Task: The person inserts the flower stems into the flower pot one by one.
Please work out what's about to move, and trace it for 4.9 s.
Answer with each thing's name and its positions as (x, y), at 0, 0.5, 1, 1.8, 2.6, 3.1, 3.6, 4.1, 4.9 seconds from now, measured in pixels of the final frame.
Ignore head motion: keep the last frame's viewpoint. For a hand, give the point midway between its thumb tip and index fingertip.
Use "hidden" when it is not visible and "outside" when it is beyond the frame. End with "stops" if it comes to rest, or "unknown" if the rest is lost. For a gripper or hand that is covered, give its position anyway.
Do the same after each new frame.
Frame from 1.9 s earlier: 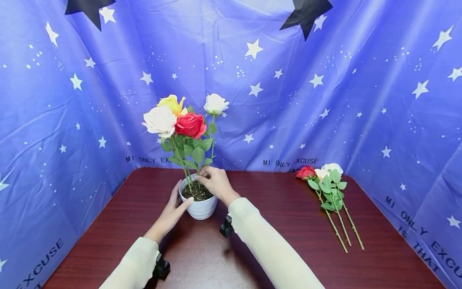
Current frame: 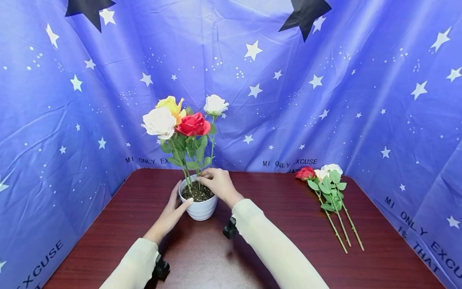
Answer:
red rose: (320, 198) (320, 198) (320, 198) (320, 198) (320, 198) (320, 198) (322, 201) (317, 201) (305, 190)
right hand: (201, 178) (206, 178) (218, 179) (241, 184) (298, 199) (327, 209) (334, 217) (327, 218) (314, 206)

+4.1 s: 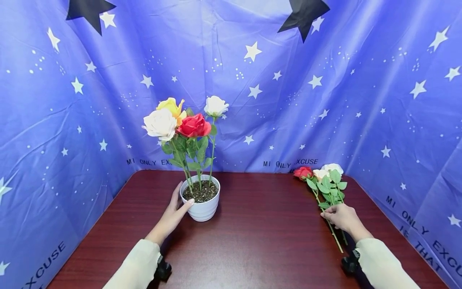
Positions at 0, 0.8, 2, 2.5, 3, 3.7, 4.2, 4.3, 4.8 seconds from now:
red rose: (318, 200) (306, 189) (288, 160) (274, 153) (258, 145) (235, 130) (212, 126) (210, 127) (192, 134)
right hand: (328, 217) (314, 206) (291, 189) (276, 184) (256, 176) (232, 165) (211, 161) (208, 162) (194, 167)

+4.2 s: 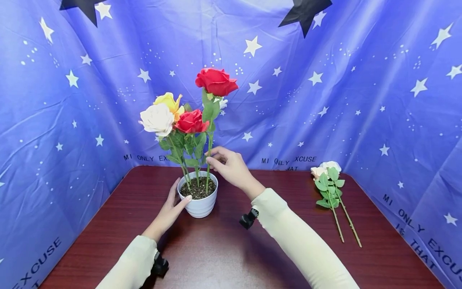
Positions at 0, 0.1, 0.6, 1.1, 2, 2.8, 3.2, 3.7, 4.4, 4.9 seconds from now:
red rose: (210, 123) (208, 124) (190, 131) (188, 136) (190, 144) (182, 144) stops
right hand: (209, 158) (206, 159) (192, 164) (191, 168) (192, 174) (188, 177) (190, 177) (192, 180) stops

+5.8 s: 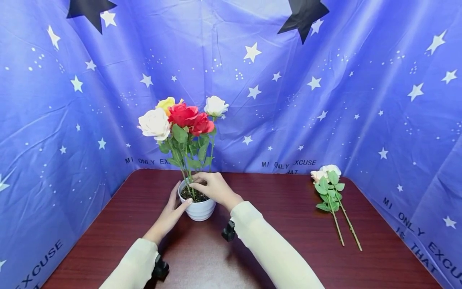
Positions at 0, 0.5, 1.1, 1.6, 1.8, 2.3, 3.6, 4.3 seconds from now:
right hand: (192, 183) (197, 182) (214, 181) (241, 183) (251, 186) (283, 193) (339, 215) (335, 214)

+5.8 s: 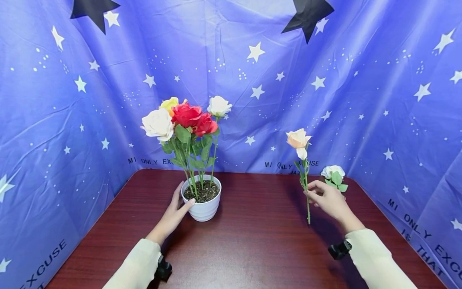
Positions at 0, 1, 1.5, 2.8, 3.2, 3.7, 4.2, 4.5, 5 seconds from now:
peach rose with bud: (305, 173) (265, 160) (247, 145) (211, 145) (208, 149) (204, 154) (203, 156) stops
right hand: (310, 192) (270, 183) (245, 170) (213, 167) (211, 169) (207, 176) (207, 179) stops

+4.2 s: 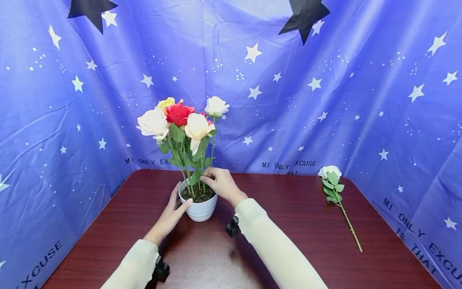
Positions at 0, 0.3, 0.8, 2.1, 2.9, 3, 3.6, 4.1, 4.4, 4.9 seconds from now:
right hand: (204, 179) (206, 180) (204, 181) (206, 181) (208, 181) (211, 181) (234, 182) (263, 183) (284, 188) (314, 194)

